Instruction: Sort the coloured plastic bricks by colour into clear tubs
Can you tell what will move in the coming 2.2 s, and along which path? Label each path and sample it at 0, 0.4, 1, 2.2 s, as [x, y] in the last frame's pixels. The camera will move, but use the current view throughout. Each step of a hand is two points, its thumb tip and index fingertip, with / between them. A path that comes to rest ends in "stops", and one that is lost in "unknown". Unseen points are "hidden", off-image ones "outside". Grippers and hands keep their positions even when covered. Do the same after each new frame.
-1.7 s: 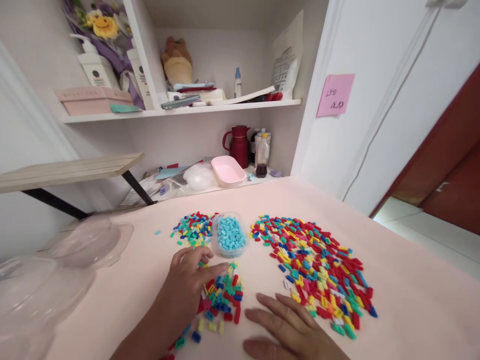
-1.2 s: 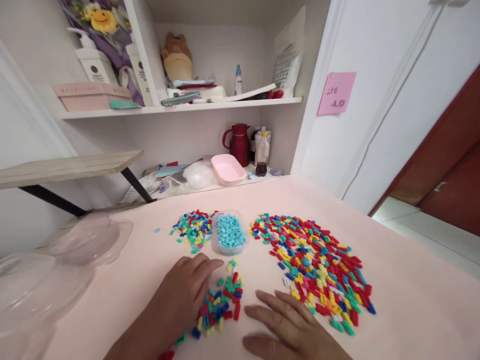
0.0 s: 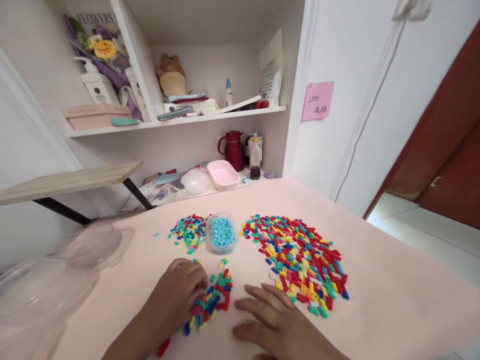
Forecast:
left hand: [202, 287]/[205, 294] [209, 250]/[208, 254] [196, 258]/[200, 263] [216, 280]/[222, 281]
right hand: outside/[234, 334] [246, 347]/[235, 334] [247, 350]/[236, 333] [246, 351]/[236, 336]

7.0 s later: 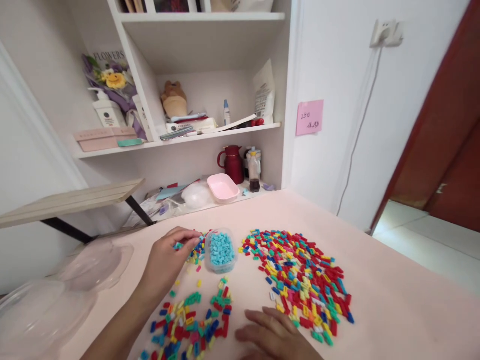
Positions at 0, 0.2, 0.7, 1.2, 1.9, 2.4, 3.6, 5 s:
loose batch of mixed-colour bricks: [191, 325] [191, 325] [191, 325] [191, 325] [206, 323] [210, 324] [227, 327] [280, 288]
left hand: [198, 238]/[201, 239] [218, 235]/[221, 230] [168, 272]/[176, 267] [156, 334]/[154, 299] [191, 295]/[195, 267] [199, 322]/[209, 287] [201, 308]/[214, 281] [283, 303]/[267, 268]
right hand: outside/[237, 359] outside outside stops

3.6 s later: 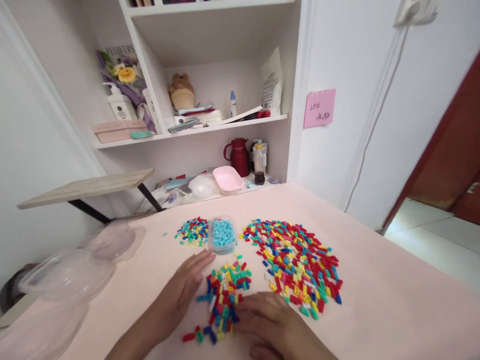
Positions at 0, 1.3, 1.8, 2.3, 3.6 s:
loose batch of mixed-colour bricks: [223, 295] [275, 270] hidden hidden hidden
left hand: [202, 278]/[214, 259] [277, 283]/[265, 253] [210, 296]/[214, 267] [237, 308]/[234, 267] [270, 265]/[268, 236]

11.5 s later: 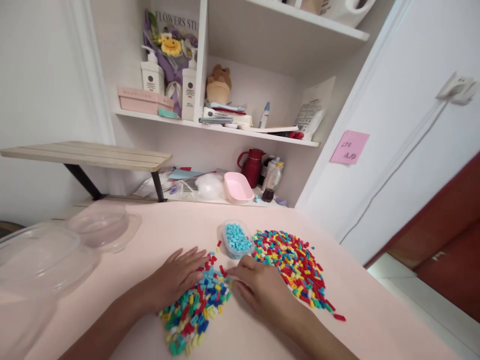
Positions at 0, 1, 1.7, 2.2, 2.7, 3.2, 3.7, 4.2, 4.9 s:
left hand: [202, 278]/[212, 262] [194, 254]/[200, 258] [195, 255]/[200, 257] [188, 250]/[194, 253] [202, 271]/[209, 270] [190, 253]/[195, 250] [191, 254]/[197, 255] [176, 339]/[200, 266] [195, 278]/[201, 253]
right hand: [237, 281]/[230, 285] [231, 287]/[226, 289] [257, 244]/[249, 236] [234, 284]/[220, 284] [240, 281]/[231, 289] [251, 257]/[241, 245] [246, 262]/[235, 242] [236, 293]/[222, 289] [239, 288]/[225, 289]

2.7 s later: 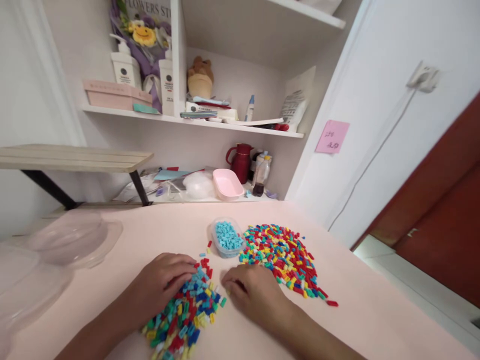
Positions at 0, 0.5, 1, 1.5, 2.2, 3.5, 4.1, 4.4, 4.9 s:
left hand: [191, 275]/[200, 273] [178, 258]/[184, 254] [179, 258]/[187, 258] [164, 355]/[190, 270] [186, 283]/[191, 256] [189, 277]/[197, 263] stops
right hand: [233, 281]/[225, 290] [244, 254]/[233, 243] [239, 260]/[226, 241] [228, 294]/[214, 292] [232, 288]/[217, 292] [232, 287]/[218, 290] [225, 285]/[208, 272] [220, 294]/[204, 286] [227, 283]/[222, 289]

